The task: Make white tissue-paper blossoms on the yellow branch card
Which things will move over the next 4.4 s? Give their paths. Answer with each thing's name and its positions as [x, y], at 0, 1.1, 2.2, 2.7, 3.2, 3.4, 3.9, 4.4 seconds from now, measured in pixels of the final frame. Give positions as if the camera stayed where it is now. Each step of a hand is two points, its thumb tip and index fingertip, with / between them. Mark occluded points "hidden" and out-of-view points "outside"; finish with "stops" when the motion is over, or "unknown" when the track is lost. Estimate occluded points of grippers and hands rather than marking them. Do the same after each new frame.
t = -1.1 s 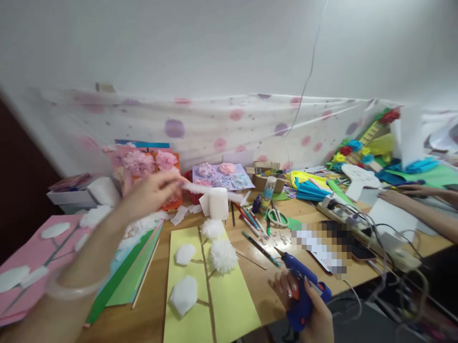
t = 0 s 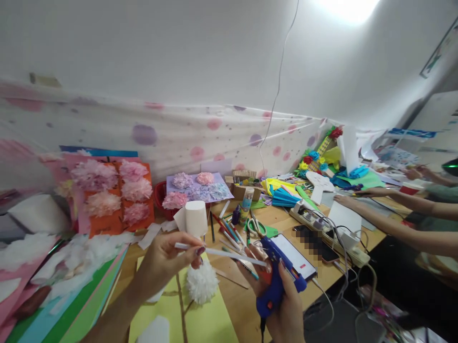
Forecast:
blue hot glue gun: [281, 270] [217, 249] [210, 250] [215, 249] [163, 261] [163, 259] [161, 260] [155, 260]
long translucent glue stick: [220, 253] [188, 325] [185, 335] [87, 236] [120, 263] [118, 259] [124, 257] [124, 258]
left hand: [200, 249]/[199, 252] [203, 280]/[212, 275] [198, 283]/[201, 276] [132, 240]/[135, 245] [138, 250]/[148, 246] stops
right hand: [279, 260]/[268, 263] [215, 256]/[213, 254] [211, 266]/[207, 259] [201, 249]/[209, 270] [147, 268]/[171, 281] [146, 268]/[172, 275] [145, 269]/[170, 275] [139, 271]/[163, 278]

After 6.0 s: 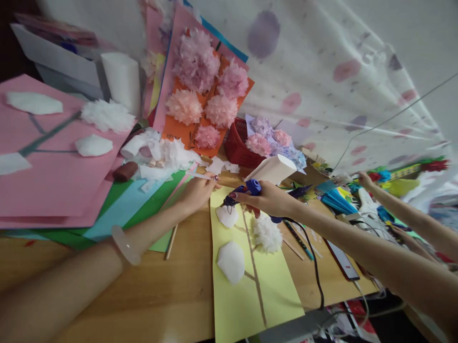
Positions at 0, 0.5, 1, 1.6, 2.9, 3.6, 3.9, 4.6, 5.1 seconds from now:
blue hot glue gun: [245, 191] [246, 189] [245, 191] [244, 199] [270, 206] [276, 204] [276, 193] [253, 199] [247, 201]
long translucent glue stick: [199, 175] [206, 180] [206, 181] [208, 181] [251, 115] [439, 147] [436, 121] [348, 163] [319, 169]
left hand: [215, 179]/[220, 184] [215, 182]/[222, 186] [216, 183]/[221, 186] [216, 183]/[222, 187] [272, 164]/[273, 158] [345, 197]/[339, 195] [333, 185]/[322, 184] [199, 207]/[218, 204] [207, 207]/[216, 203]
right hand: [229, 195]/[245, 207] [232, 194]/[249, 206] [230, 195]/[249, 209] [227, 206]/[248, 215] [252, 217]/[254, 222] [256, 218]/[265, 222] [257, 204]/[264, 209] [240, 200]/[258, 220] [233, 204]/[251, 216]

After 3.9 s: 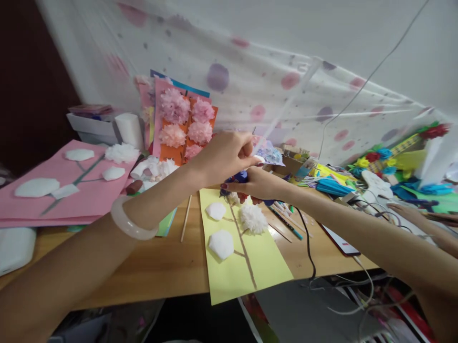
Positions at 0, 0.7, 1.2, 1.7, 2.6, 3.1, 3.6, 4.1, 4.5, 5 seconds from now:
blue hot glue gun: [236, 179] [226, 188] [223, 192] [223, 194] [228, 188] [225, 186] [227, 186] [229, 187] [233, 185] [229, 187]
long translucent glue stick: [283, 112] [269, 146] [256, 155] [255, 160] [261, 152] [260, 149] [264, 150] [259, 150] [252, 159] [245, 165]
left hand: [258, 161]/[247, 162] [192, 207]/[209, 203] [198, 205]/[207, 202] [198, 205]/[207, 202] [197, 201]/[207, 198] [245, 163]/[248, 168] [224, 165]/[229, 168] [193, 205]/[208, 202] stops
right hand: [221, 188]/[233, 194] [214, 191]/[233, 205] [211, 195]/[230, 204] [212, 198]/[233, 209] [217, 191]/[235, 200] [214, 192]/[230, 200] [215, 191]/[231, 201] [219, 188]/[235, 200] [221, 188]/[238, 199] [218, 191]/[234, 204]

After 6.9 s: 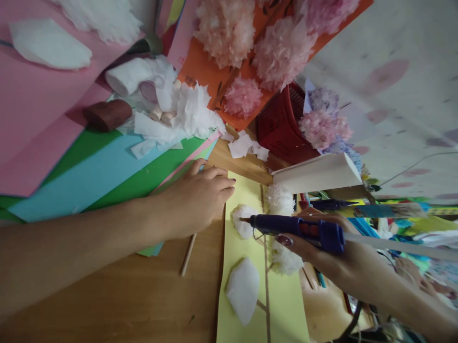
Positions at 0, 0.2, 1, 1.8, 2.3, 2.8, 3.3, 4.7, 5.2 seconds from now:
blue hot glue gun: [304, 230] hidden hidden [300, 226] [299, 211] [306, 215] [301, 242] [299, 218] [303, 257]
long translucent glue stick: [402, 247] hidden hidden [421, 247] [387, 217] [383, 223] [393, 296] [386, 221] [410, 313]
left hand: [215, 199]/[230, 196] [215, 199]/[230, 196] [210, 196]/[231, 195] [207, 197]/[230, 195] [207, 198]/[231, 195] [205, 197]/[232, 195] [205, 196]/[231, 195] [216, 197]/[229, 196] [210, 197]/[230, 195]

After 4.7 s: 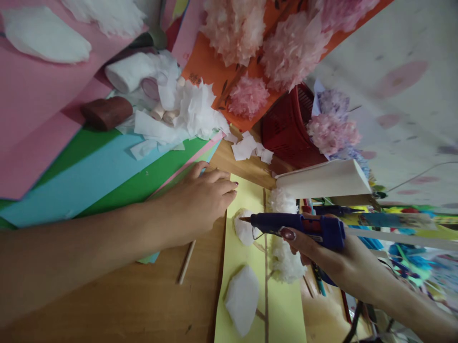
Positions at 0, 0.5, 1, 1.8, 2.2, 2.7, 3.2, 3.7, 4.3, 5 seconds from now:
blue hot glue gun: [304, 228] [311, 273] [314, 259] [318, 240] [317, 248] [318, 238] [319, 243] [317, 248] [325, 268] [315, 322]
long translucent glue stick: [402, 239] outside hidden hidden hidden hidden hidden hidden hidden hidden
left hand: [217, 200]/[231, 199] [212, 200]/[232, 199] [209, 199]/[231, 199] [209, 199]/[230, 199] [210, 199]/[230, 199] [208, 199]/[230, 199] [209, 199]/[231, 198] [210, 200]/[231, 198] [210, 201]/[231, 199] [207, 196]/[230, 195]
right hand: [279, 229]/[297, 254] [276, 272]/[302, 283] unknown

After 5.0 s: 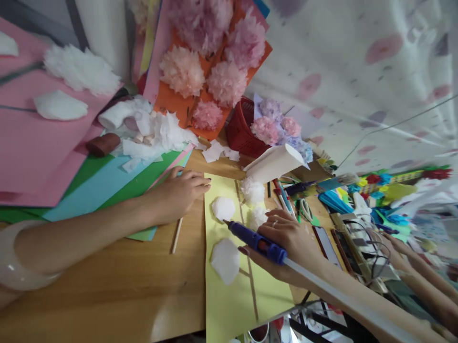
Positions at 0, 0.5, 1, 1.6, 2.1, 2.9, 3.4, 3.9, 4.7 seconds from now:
blue hot glue gun: [260, 244] [285, 233] [353, 239] [335, 259] stops
long translucent glue stick: [354, 307] hidden outside [432, 342] [420, 318] stops
yellow branch card with white blossoms: [245, 254] [245, 254] [245, 254] [245, 254] [245, 254] [245, 254] [245, 254] [245, 254] [231, 244]
wooden stick: [177, 235] [177, 235] [177, 235] [177, 235] [177, 235] [177, 235] [177, 235] [179, 219] [166, 213]
left hand: [189, 193]/[209, 190] [187, 189]/[207, 188] [186, 188]/[205, 185] [194, 184]/[198, 183] [193, 187]/[200, 180] [195, 185]/[201, 183] [186, 166]/[182, 173] [182, 191]/[175, 198] [186, 169]/[183, 175]
right hand: [244, 248]/[266, 253] [268, 216]/[259, 241] [333, 219]/[317, 232] [323, 243]/[308, 246] [337, 267]/[336, 273] unknown

